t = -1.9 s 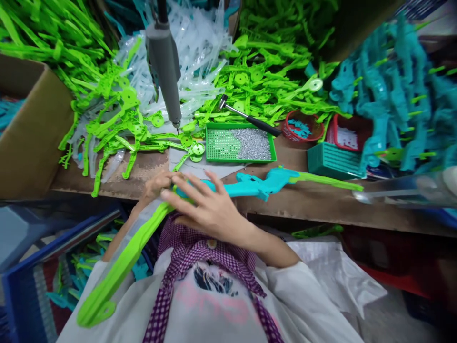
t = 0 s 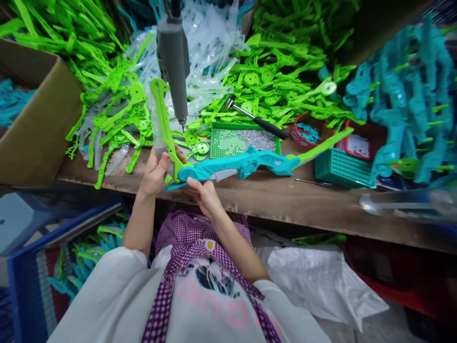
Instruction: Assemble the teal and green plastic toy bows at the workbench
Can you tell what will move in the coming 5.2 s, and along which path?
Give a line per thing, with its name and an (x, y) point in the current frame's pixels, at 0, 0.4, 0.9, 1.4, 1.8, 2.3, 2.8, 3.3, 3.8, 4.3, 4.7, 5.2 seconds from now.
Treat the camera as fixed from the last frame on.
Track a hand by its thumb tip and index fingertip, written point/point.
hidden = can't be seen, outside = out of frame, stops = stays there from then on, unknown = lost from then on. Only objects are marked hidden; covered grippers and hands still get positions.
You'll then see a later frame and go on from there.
teal and green toy bow: (239, 163) (239, 159) (227, 163) (224, 167) (241, 169) (242, 179) (238, 173) (236, 174) (240, 157) (237, 157) stops
left hand: (167, 155)/(173, 148) (159, 159)/(170, 154) (150, 156)/(156, 153) (140, 158)/(140, 152) (147, 163)/(146, 155) (161, 167)/(152, 153) (209, 177)/(214, 162) (211, 174)/(215, 167) (208, 153)/(206, 165) (207, 150)/(203, 158) (208, 151)/(203, 160) (178, 158)/(176, 155)
right hand: (186, 178)/(186, 173) (190, 171)/(187, 171) (331, 170)/(326, 167) unknown

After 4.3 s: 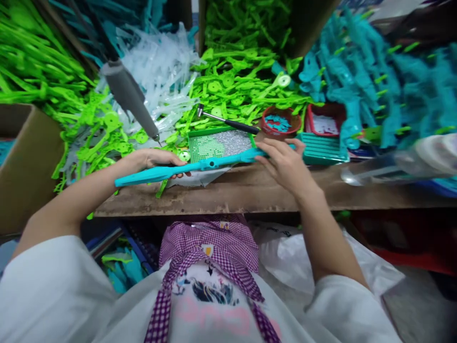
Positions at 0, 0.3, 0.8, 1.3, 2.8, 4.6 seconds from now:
teal and green toy bow: (211, 163) (211, 163) (207, 163) (211, 176) (100, 338) hidden
left hand: (183, 162)/(182, 170) (182, 164)/(181, 172) (155, 176)/(154, 173) (152, 200)/(152, 184) outside outside
right hand: (254, 158)/(251, 146) (261, 155)/(260, 150) (260, 153)/(258, 148) (296, 187)/(292, 178) (162, 279)/(137, 309) (189, 206)/(187, 205)

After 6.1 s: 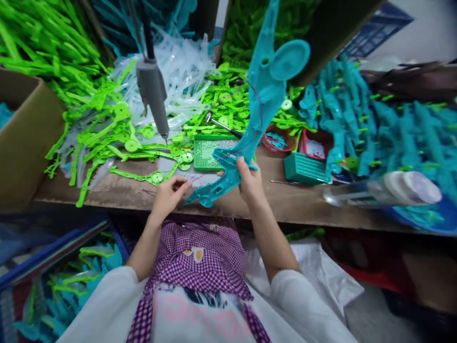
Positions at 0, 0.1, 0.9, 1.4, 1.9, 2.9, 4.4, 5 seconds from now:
teal bow half-shell with wires: (248, 143) (244, 146) (229, 140) (223, 142) stops
teal ridged battery tray: (312, 168) (312, 168) (312, 168) (308, 162) (323, 159) (317, 162) (310, 123) (380, 117)
left hand: (191, 183)/(188, 184) (206, 170)/(203, 170) (226, 174)/(222, 171) stops
right hand: (236, 157)/(227, 151) (241, 144)/(229, 145) (241, 143)/(240, 145) (328, 164)/(318, 164) (231, 167)/(228, 169) (299, 164)/(300, 162) (310, 137)/(302, 135) (370, 133)/(358, 132)

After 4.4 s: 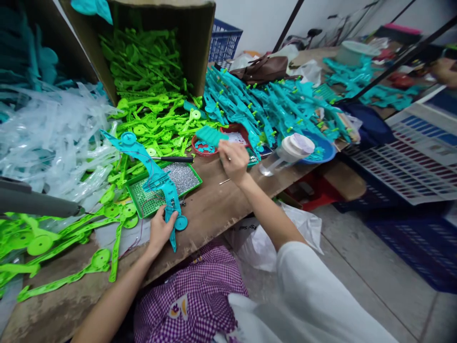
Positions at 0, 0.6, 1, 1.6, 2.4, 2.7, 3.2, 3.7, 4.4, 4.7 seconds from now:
teal ridged battery tray: (212, 137) (250, 116) (220, 180) (220, 183) (204, 166) stops
right hand: (219, 149)/(214, 146) (252, 130)/(247, 129) (236, 181)/(236, 179) (239, 185)/(237, 184) (213, 176)/(212, 173) (242, 160)/(239, 160) (236, 164)/(233, 162) (234, 164)/(230, 163) (175, 203)/(174, 204) (179, 205)/(174, 201)

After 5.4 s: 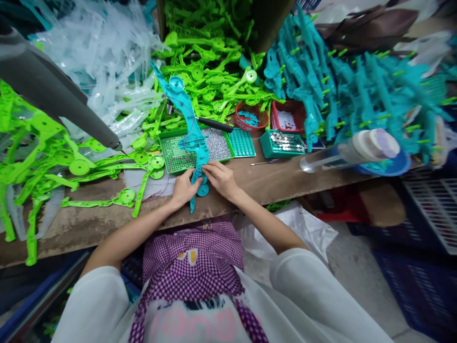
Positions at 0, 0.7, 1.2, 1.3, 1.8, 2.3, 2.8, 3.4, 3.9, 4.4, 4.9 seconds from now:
teal bow half-shell with wires: (197, 140) (216, 152) (213, 190) (211, 197) (204, 195) (205, 197) (208, 199) (207, 195) stops
left hand: (201, 178)/(200, 173) (206, 191)/(204, 165) (183, 208)/(195, 183) (186, 209)/(190, 189) (197, 211)/(197, 204) (202, 220)/(205, 218) (172, 213)/(165, 199) (164, 193)/(166, 190) (164, 197)/(165, 195) (181, 191)/(181, 189) (185, 194)/(183, 196)
right hand: (204, 171)/(199, 168) (232, 143)/(233, 122) (219, 189)/(214, 182) (208, 193)/(203, 186) (199, 209)/(196, 207) (204, 217)/(200, 217) (211, 227)/(206, 220) (234, 161)/(238, 161) (269, 156)/(263, 161) (273, 161)/(263, 166) (278, 167)/(265, 169)

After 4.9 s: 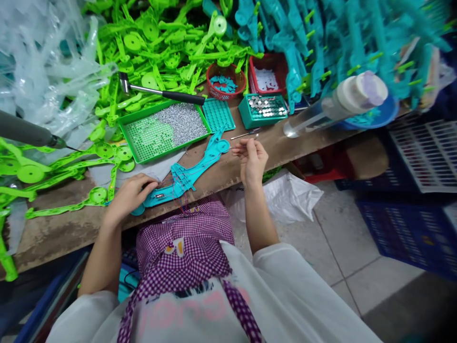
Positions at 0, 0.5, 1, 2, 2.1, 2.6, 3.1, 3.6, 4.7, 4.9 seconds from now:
teal bow half-shell with wires: (184, 180) (184, 179) (183, 179) (177, 186) (178, 184) (181, 183) (182, 179) (190, 173) (191, 170) (191, 169)
left hand: (158, 183)/(159, 186) (156, 173)/(158, 175) (151, 193)/(161, 187) (128, 207)/(117, 205) (129, 202)/(117, 198) (73, 185)/(77, 183) (159, 205)/(154, 202) (169, 195)/(166, 193) (171, 194)/(172, 191) (171, 194)/(171, 193)
right hand: (252, 138)/(241, 142) (243, 145)/(233, 149) (219, 156)/(216, 157) (207, 144)/(205, 139) (201, 159)/(199, 156) (190, 183)/(189, 180) (166, 205)/(163, 204) (177, 195)/(173, 191) (175, 193)/(171, 189) (178, 190)/(176, 189)

